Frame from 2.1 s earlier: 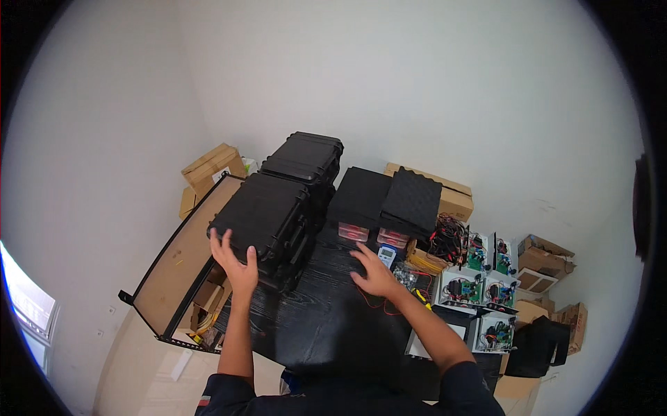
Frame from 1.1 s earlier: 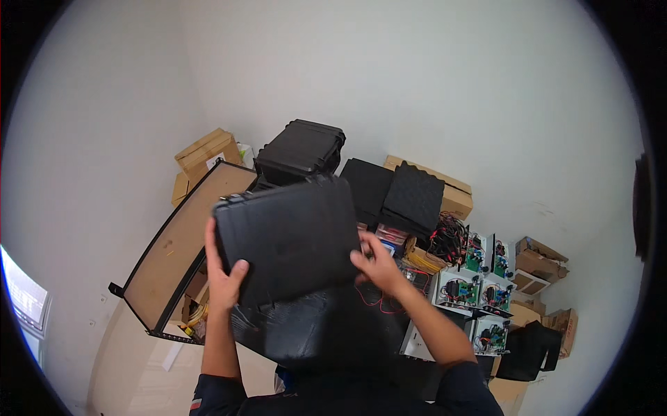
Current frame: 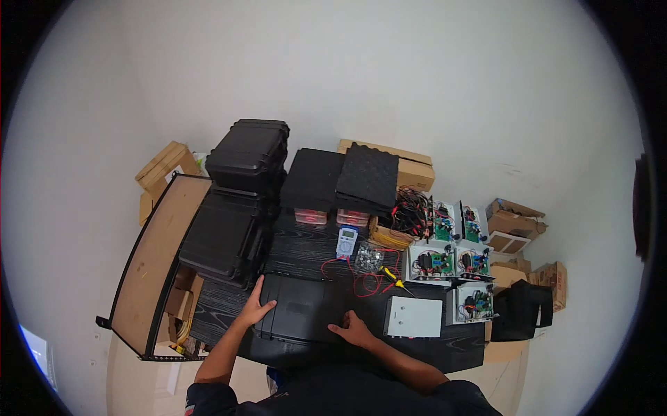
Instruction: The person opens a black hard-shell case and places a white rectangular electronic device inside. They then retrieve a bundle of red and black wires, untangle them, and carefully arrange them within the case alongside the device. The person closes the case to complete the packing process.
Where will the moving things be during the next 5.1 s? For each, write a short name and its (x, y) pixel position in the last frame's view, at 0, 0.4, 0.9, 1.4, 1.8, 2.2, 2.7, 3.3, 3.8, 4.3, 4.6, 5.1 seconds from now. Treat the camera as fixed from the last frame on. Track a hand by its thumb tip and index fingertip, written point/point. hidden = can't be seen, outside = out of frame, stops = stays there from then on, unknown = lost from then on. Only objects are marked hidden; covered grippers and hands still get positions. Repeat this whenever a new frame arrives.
black hard-shell case: (304, 310) (339, 312) (345, 310) (344, 310) (344, 310) (347, 308) (350, 297) (350, 279) stops
flat black foam sheet: (314, 175) (314, 175) (314, 175) (314, 175) (314, 175) (314, 175) (314, 175) (314, 175) (317, 169) (330, 185) (358, 280) (347, 310)
left hand: (277, 302)/(263, 275) (312, 309)/(299, 276) (317, 343)/(323, 315) (314, 347)/(321, 323) (309, 352)/(321, 327) (317, 340)/(318, 317) (317, 240)/(320, 234) (314, 201)/(313, 195) (308, 191)/(310, 184) (290, 211)/(293, 201) (320, 293)/(318, 291) (325, 324)/(335, 301)
right hand: (329, 328)/(345, 320) (362, 332)/(379, 319) (358, 350)/(347, 326) (357, 341)/(344, 325) (354, 363)/(344, 338) (360, 346)/(375, 323) (391, 271)/(410, 257) (394, 256)/(396, 249) (394, 257)/(397, 248) (398, 256)/(396, 252) (413, 218)/(412, 215) (386, 198)/(399, 197)

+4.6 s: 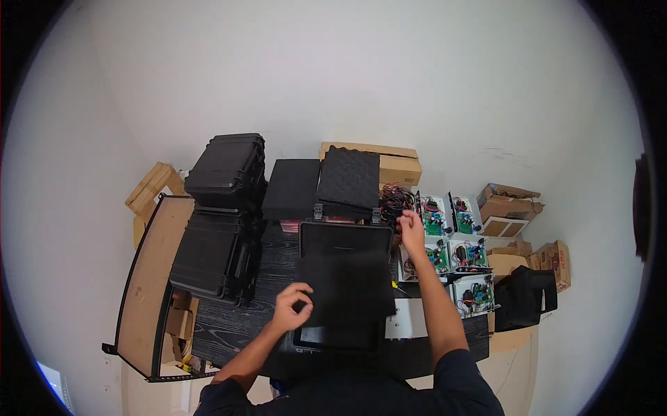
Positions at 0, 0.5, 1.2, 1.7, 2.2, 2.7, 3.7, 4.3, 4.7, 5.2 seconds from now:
flat black foam sheet: (346, 288) (342, 317) stops
egg-crate foam sheet: (349, 177) (346, 177) (343, 176) (316, 165) (344, 256) (348, 256) (347, 254) stops
left hand: (310, 304)/(308, 302) (322, 332)/(329, 309) (335, 334)/(339, 312) (337, 330)/(338, 308) (311, 292)/(304, 274) (322, 299)/(326, 276) (324, 301)/(324, 277) (316, 293)/(305, 269) (318, 295)/(309, 271) (317, 295)/(311, 273)
right hand: (401, 216)/(401, 214) (371, 199)/(385, 196) (373, 188)/(377, 191) (388, 186)/(390, 180) (385, 242)/(380, 239) (378, 276)/(377, 262) (330, 261)/(325, 241) (321, 281)/(316, 273) (368, 287)/(368, 281) (378, 260)/(379, 244)

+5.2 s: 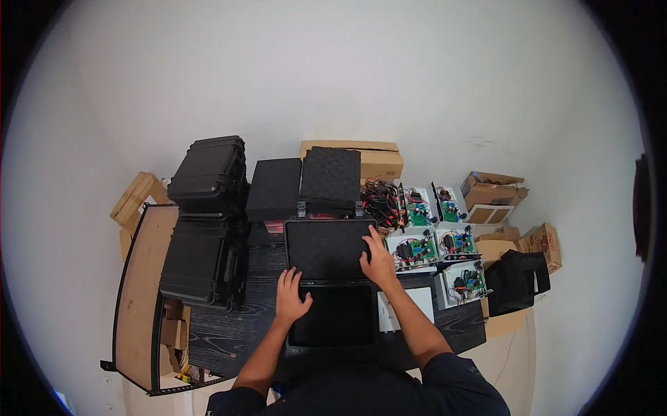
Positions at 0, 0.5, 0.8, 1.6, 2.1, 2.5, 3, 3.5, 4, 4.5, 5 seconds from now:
black foam frame insert: (523, 276) (523, 276) (523, 276) (534, 270) (392, 276) (343, 281) (336, 290) (331, 312) (329, 313) (305, 311) (308, 313)
left hand: (308, 294)/(300, 273) (301, 297)/(297, 276) (304, 310)/(304, 290) (312, 316)/(315, 302) (348, 326)/(340, 287) (324, 307)/(285, 272) (301, 300)/(276, 268) (300, 315)/(277, 287) (293, 311)/(276, 285) (261, 305)/(246, 282) (262, 305)/(248, 285)
right hand: (366, 255)/(366, 239) (432, 280)/(435, 270) (507, 278)/(523, 268) (514, 250)/(530, 239) (373, 288)/(390, 260) (320, 291)/(318, 262) (364, 270)/(365, 238) (363, 296)/(365, 274) (321, 309)/(321, 307) (337, 310)/(336, 297) (344, 297)/(343, 288)

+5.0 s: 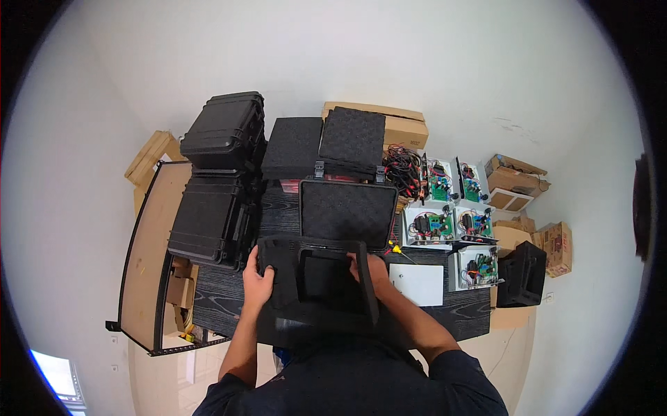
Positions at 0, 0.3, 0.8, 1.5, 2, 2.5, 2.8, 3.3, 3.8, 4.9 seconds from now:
black foam frame insert: (316, 279) (329, 277) (343, 281) (346, 278) (345, 279) (346, 280) (345, 281) (346, 281) (342, 282) (341, 283)
small black foam strip: hidden (400, 223) (422, 236) (402, 240) (399, 246) (403, 248) (402, 247) (394, 245) (374, 246) (341, 260)
left hand: (269, 267)/(257, 245) (285, 266)/(274, 242) (302, 270)/(292, 247) (309, 282)/(305, 255) (303, 284)/(306, 273) (309, 293)/(300, 262) (307, 292)/(308, 264) (314, 297)/(310, 272) (324, 294)/(315, 268) (307, 275)/(298, 254)
right hand: (354, 265)/(354, 255) (412, 236)/(409, 233) (396, 266)/(423, 240) (385, 280)/(400, 249) (381, 286)/(393, 261) (385, 287)/(398, 260) (384, 286)/(397, 259) (381, 284)/(389, 261) (358, 279)/(373, 254) (360, 270)/(352, 268)

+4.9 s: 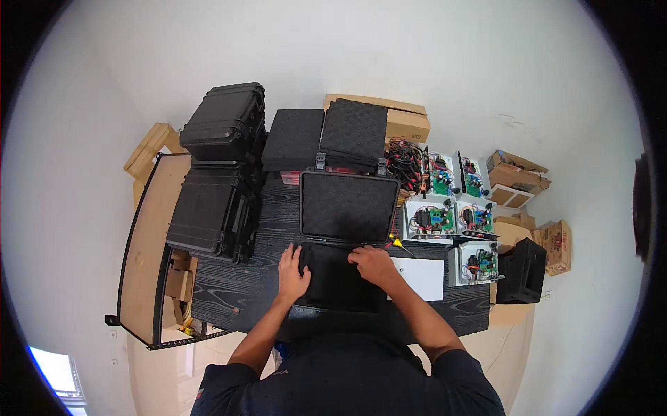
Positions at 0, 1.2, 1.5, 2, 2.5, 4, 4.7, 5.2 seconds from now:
white rectangular electronic device: (417, 279) (417, 279) (417, 279) (417, 279) (419, 280) (342, 278) stops
left hand: (307, 268)/(298, 247) (314, 261)/(317, 254) (318, 260)/(320, 251) (318, 267)/(315, 248) (311, 280)/(304, 255) (309, 270)/(295, 251) (322, 283)/(314, 255) (334, 305)/(349, 262)
right hand: (360, 263)/(353, 261) (368, 264)/(365, 256) (366, 265)/(364, 256) (408, 305)/(406, 263) (414, 304)/(413, 265) (339, 303)/(331, 261) (337, 303)/(326, 266) (367, 314)/(369, 306)

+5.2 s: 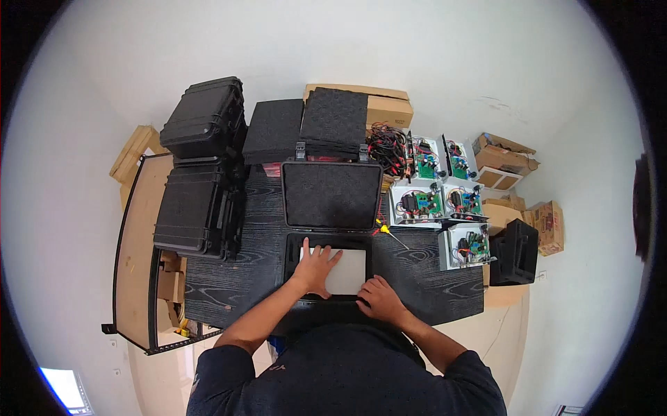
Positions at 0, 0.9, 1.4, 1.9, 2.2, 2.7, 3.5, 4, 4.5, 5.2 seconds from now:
left hand: (326, 295)/(338, 251) (328, 296)/(337, 255) (322, 305)/(310, 263) (297, 278)/(291, 256) (296, 279)/(291, 256) (294, 276)/(286, 262) (288, 306)/(287, 286) (300, 309)/(282, 290) (294, 272)/(288, 255) (302, 274)/(289, 252)
right hand: (359, 303)/(360, 295) (360, 308)/(361, 295) (356, 307)/(366, 271) unknown

